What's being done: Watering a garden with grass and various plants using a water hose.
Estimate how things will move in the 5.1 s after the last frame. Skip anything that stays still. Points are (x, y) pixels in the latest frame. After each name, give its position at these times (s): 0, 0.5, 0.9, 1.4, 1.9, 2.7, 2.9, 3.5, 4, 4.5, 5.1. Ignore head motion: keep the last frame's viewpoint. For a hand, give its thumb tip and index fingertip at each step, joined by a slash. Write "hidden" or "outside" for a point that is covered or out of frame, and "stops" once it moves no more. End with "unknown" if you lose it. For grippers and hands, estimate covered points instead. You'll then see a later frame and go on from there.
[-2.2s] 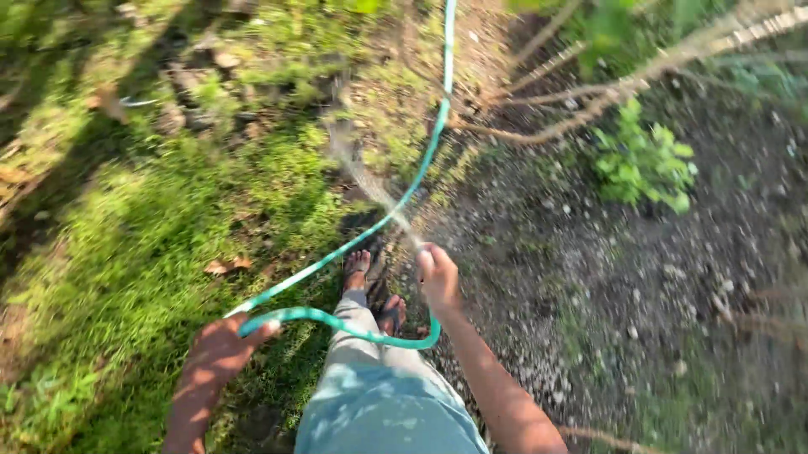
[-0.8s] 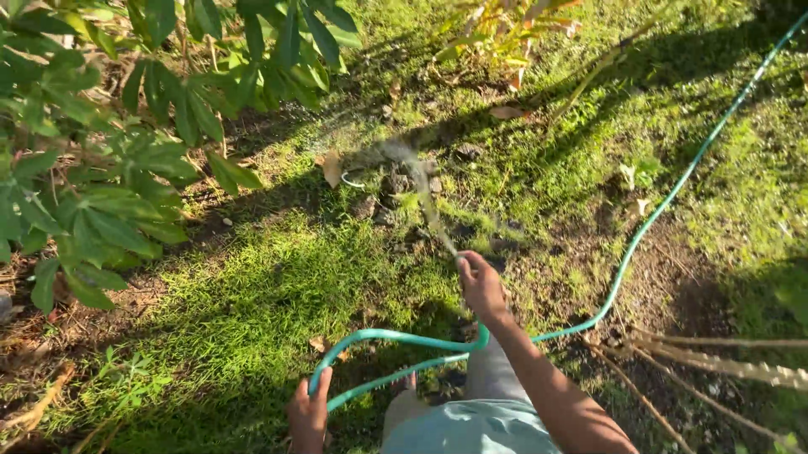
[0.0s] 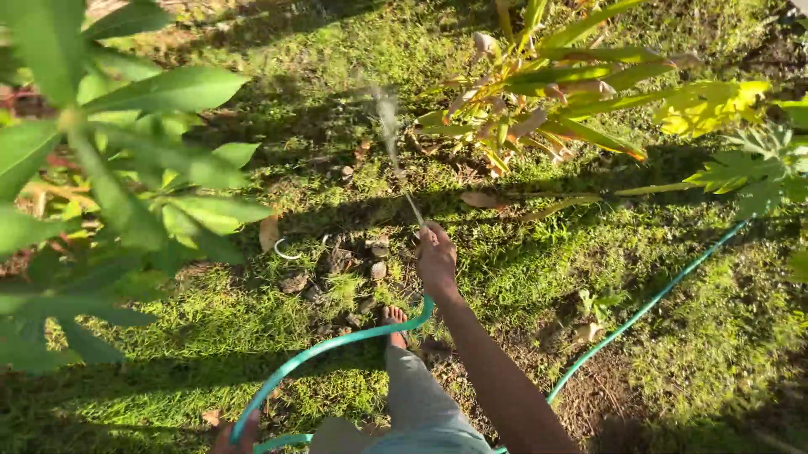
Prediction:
green garden hose: (347, 339) (387, 325) (398, 364) (400, 402) (468, 380) (618, 401) (660, 384) (697, 309) outside outside outside
left hand: (253, 417)/(261, 431) (291, 380)/(281, 406) (305, 400)/(295, 421) (306, 428)/(291, 453) (363, 411)/(345, 433) (566, 343)/(541, 354) (621, 331)/(591, 337) (566, 306)/(559, 302) (774, 244)/(749, 252) outside outside
right hand: (428, 232)/(422, 225) (519, 255)/(515, 248) (521, 289)/(521, 277) (523, 318)/(524, 307) (578, 322)/(573, 315) (714, 412)/(705, 404) (742, 398)/(732, 387) (796, 263)/(782, 256) outside outside outside

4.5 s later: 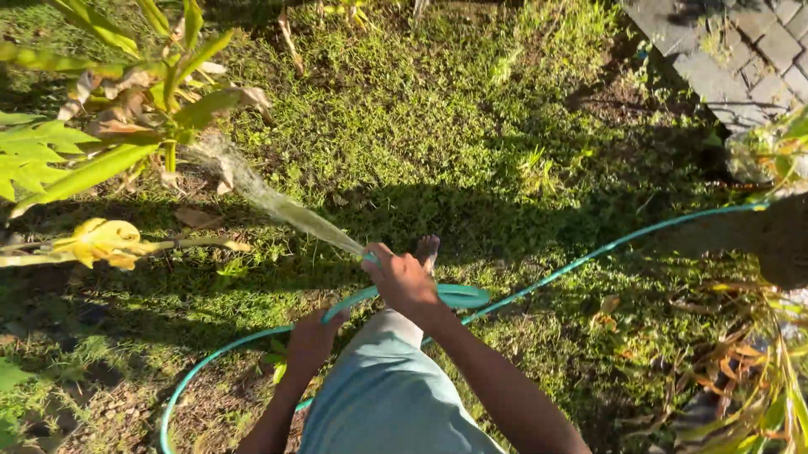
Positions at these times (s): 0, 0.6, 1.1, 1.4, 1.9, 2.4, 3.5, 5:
green garden hose: (461, 296) (557, 195) (581, 178) (602, 195) (607, 203) (611, 197) (607, 184) (598, 197)
left hand: (346, 313)/(328, 338) (459, 227)/(440, 253) (556, 228)/(553, 257) (579, 248)/(572, 270) (581, 245)/(565, 257) (577, 243)/(568, 260) (567, 237)/(562, 261) (572, 244)/(566, 261)
right hand: (367, 266)/(367, 257) (468, 177)/(459, 167) (538, 128)/(525, 127) (541, 132)/(529, 134) (578, 81)/(569, 78) (597, 60)/(588, 50) (592, 50)/(583, 40) (561, 84)/(548, 82)

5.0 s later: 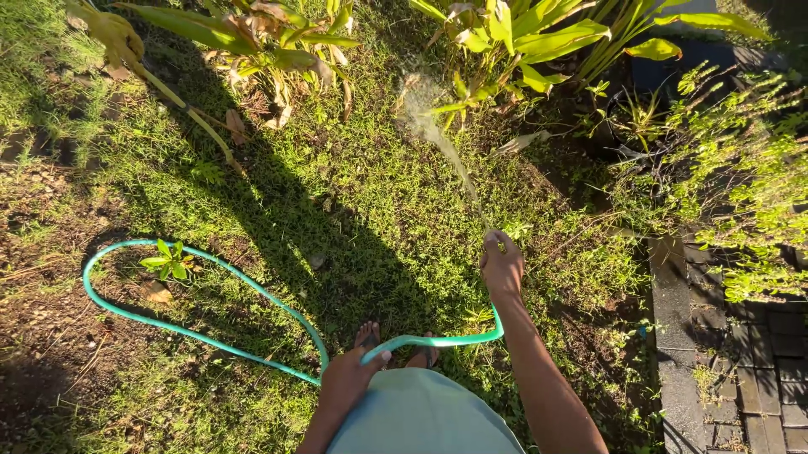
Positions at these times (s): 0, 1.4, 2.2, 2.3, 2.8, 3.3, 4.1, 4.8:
green garden hose: (439, 342) (430, 326) (455, 339) (452, 343) (430, 354) (426, 354) (445, 370) (461, 377)
left hand: (386, 354)/(376, 368) (376, 353)/(366, 371) (385, 350)/(368, 367) (383, 350)/(363, 373) (381, 360)/(365, 373) (375, 363)/(355, 383) (388, 356)/(362, 373) (398, 354)/(369, 370)
right hand: (488, 239)/(485, 232) (471, 177)/(471, 169) (524, 229)/(531, 221) (526, 239)/(530, 232) (453, 237)/(450, 230) (446, 260)/(445, 255) (525, 338)/(519, 337) (559, 354)/(555, 348)

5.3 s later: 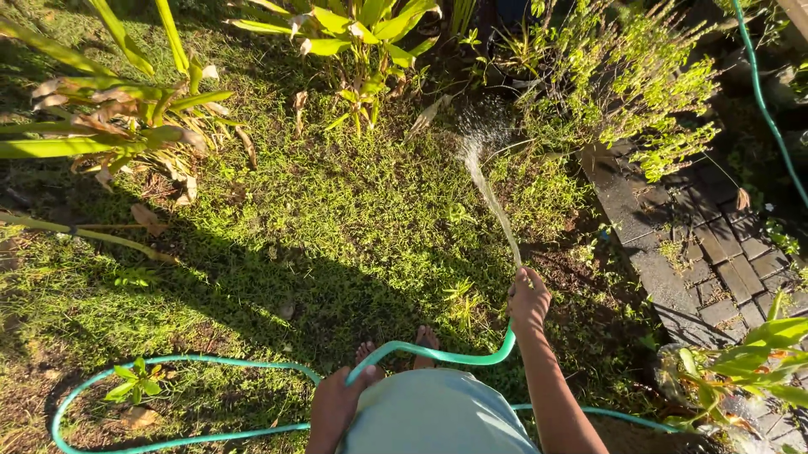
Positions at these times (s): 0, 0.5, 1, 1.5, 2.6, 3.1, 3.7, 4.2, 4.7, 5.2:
green garden hose: (448, 357) (448, 329) (458, 336) (468, 344) (474, 328) (533, 282) (649, 283) outside outside outside
left hand: (371, 370)/(354, 400) (358, 357)/(350, 389) (362, 357)/(349, 385) (370, 360)/(353, 387) (387, 351)/(374, 369) (471, 317)/(453, 332) (571, 258)/(554, 264) (756, 186)/(725, 189) outside outside
right hand: (520, 273)/(518, 268) (562, 244)/(560, 239) (593, 254)/(590, 251) (599, 263)/(601, 257) (573, 225)/(567, 222) (606, 136)/(600, 130) (767, 232)/(762, 228) outside outside outside

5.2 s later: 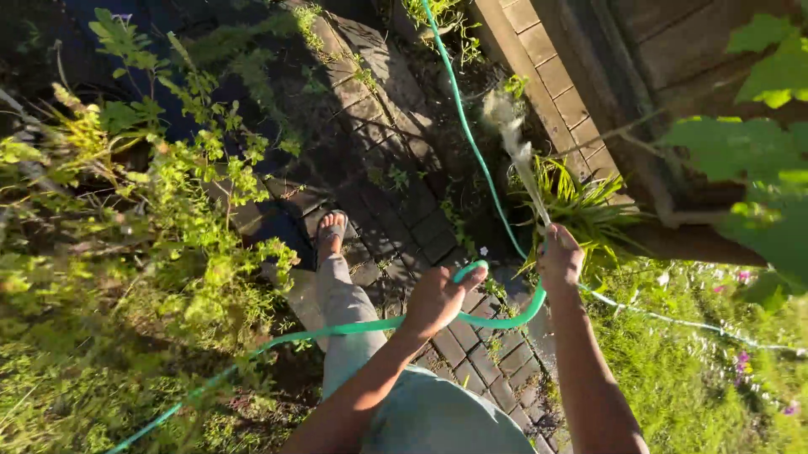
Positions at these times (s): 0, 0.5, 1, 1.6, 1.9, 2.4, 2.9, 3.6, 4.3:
green garden hose: (499, 323) (475, 73) outside outside outside outside outside outside outside
left hand: (483, 272)/(460, 300) (442, 19)/(435, 54) outside outside outside outside outside outside outside
right hand: (555, 225)/(555, 225) (507, 4)/(504, 9) outside outside outside outside outside outside outside

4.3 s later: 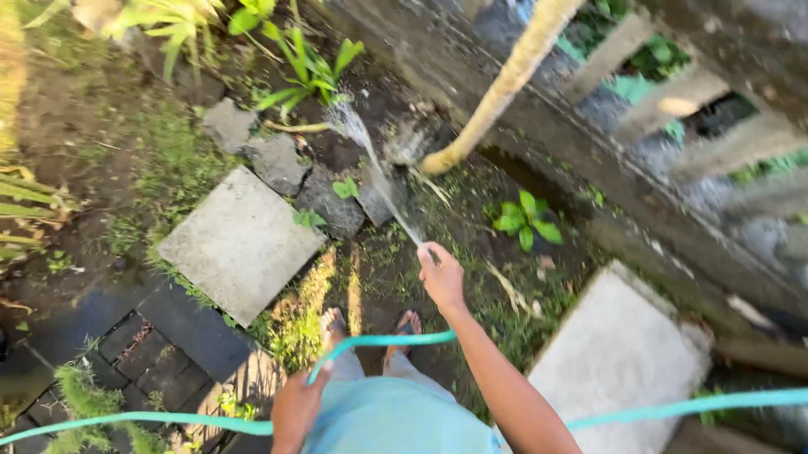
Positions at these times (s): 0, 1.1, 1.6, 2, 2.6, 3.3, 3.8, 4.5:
green garden hose: (385, 340) (303, 313) (297, 291) (308, 258) (313, 234) (325, 263) (329, 269) (318, 276)
left hand: (327, 364)/(315, 397) (223, 339)/(223, 371) (218, 320)/(219, 354) (232, 296)/(233, 330) (237, 290)/(239, 326) (239, 294)/(238, 330) (242, 299)/(242, 334) (242, 305)/(236, 341)
right hand: (426, 251)/(423, 244) (377, 228)/(378, 222) (362, 199)/(365, 194) (364, 166)/(365, 161) (356, 134)/(356, 131) (380, 176)/(380, 173) (385, 205)/(385, 203) (365, 219)/(365, 215)

